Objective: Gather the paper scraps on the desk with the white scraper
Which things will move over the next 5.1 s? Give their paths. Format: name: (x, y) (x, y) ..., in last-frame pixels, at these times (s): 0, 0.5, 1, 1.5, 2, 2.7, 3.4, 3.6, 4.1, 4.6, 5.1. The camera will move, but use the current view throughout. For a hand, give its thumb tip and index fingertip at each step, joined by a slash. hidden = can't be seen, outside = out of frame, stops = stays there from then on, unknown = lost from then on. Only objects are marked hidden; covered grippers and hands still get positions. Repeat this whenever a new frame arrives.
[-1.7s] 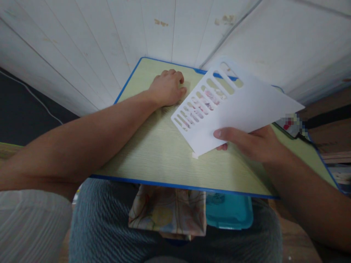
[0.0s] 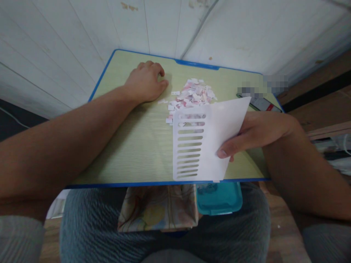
white slotted plastic scraper: (206, 140) (200, 136) (247, 52) (229, 76) (233, 70) (222, 78) (218, 83) (223, 79) (218, 81) (222, 77) (220, 79)
pile of paper scraps: (191, 101) (191, 101) (191, 101) (184, 106) (183, 107) (182, 105) (181, 99) stops
right hand: (219, 159)/(210, 155) (212, 157)/(210, 151) (212, 87)/(222, 97) (208, 106)/(221, 111) (201, 102)/(219, 112) (198, 108)/(213, 115) (197, 115)/(213, 120) (197, 111)/(211, 116) stops

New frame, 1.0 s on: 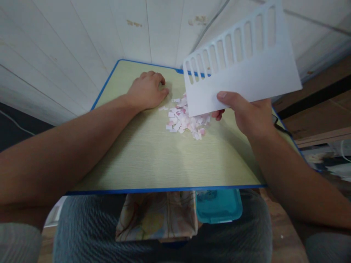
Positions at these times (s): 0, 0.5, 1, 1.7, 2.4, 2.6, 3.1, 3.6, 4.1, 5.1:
white slotted plastic scraper: (241, 67) (226, 87) (229, 82) (219, 89) (216, 93) (220, 90) (216, 92) (219, 89) (218, 90) (220, 98)
pile of paper scraps: (189, 118) (184, 115) (184, 116) (182, 114) (182, 109) (181, 112) (182, 110) (180, 111) (181, 109) (186, 109)
right hand: (210, 97)/(220, 106) (207, 114)/(219, 119) (200, 111)/(218, 120) (198, 116)/(212, 123) (197, 123)/(211, 128) (196, 119)/(210, 124) (196, 119)/(210, 125) (196, 119)/(211, 125) (197, 121)/(210, 125) (208, 124)/(219, 124)

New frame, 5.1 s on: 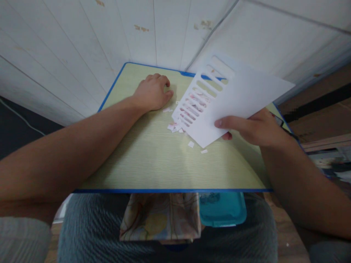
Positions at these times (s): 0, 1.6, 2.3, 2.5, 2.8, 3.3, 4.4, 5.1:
white slotted plastic scraper: (225, 100) (219, 96) (219, 107) (223, 107) (240, 84) (266, 136) (256, 133) (256, 133)
left hand: (174, 92)/(172, 87) (170, 92)/(168, 87) (170, 93)/(168, 87) (170, 92)/(167, 87) (170, 92)/(169, 88) (154, 100)/(151, 94) (152, 108)/(151, 102) (152, 109)/(149, 102)
right hand: (212, 126)/(223, 126) (203, 125)/(214, 132) (215, 131)/(221, 129) (218, 129)/(220, 115) (221, 113)/(227, 104) (248, 144)/(247, 146) (240, 142)/(242, 141) (242, 142)/(243, 140)

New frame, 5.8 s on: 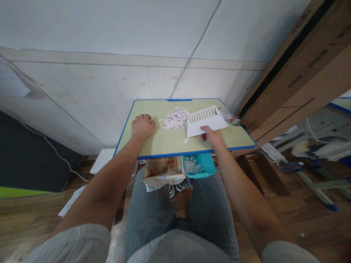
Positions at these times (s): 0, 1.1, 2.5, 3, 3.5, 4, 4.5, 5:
white slotted plastic scraper: (206, 121) (210, 129) (208, 130) (208, 132) (203, 125) (204, 128) (212, 130) (211, 132)
right hand: (200, 128)/(202, 129) (205, 134)/(209, 138) (203, 136)/(208, 140) (204, 138)/(206, 142) (196, 132)/(199, 141) (197, 135)/(201, 142) (206, 137)/(212, 143) (206, 139)/(211, 144)

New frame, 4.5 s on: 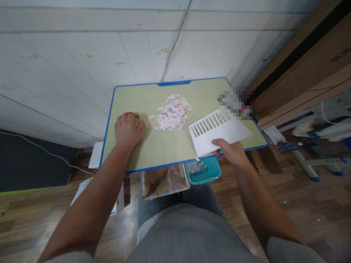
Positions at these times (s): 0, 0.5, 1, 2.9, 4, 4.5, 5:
white slotted plastic scraper: (218, 131) (216, 134) (221, 132) (209, 133) (209, 133) (207, 141) (204, 142)
smartphone: (236, 106) (236, 106) (236, 106) (236, 106) hidden (226, 101) (226, 101)
left hand: (140, 122)/(140, 119) (141, 122)/(140, 119) (141, 123)/(142, 121) (146, 191)/(144, 175) (144, 120)/(145, 113) (145, 118)/(146, 111) (189, 132)/(186, 136)
right hand: (210, 141)/(217, 149) (211, 144)/(217, 150) (213, 139)/(220, 142) (214, 159)/(213, 163) unknown

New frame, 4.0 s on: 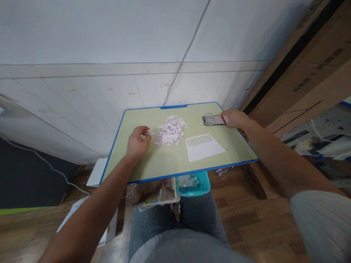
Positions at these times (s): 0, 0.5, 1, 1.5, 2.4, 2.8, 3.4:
white slotted plastic scraper: (203, 147) (203, 154) (196, 153) (194, 125) (183, 133) (183, 142) (183, 152)
left hand: (147, 135)/(149, 130) (149, 134)/(150, 128) (184, 145)/(182, 149) (176, 125)/(172, 118) (150, 122)/(152, 117) (151, 122)/(153, 119) (152, 123)/(157, 121)

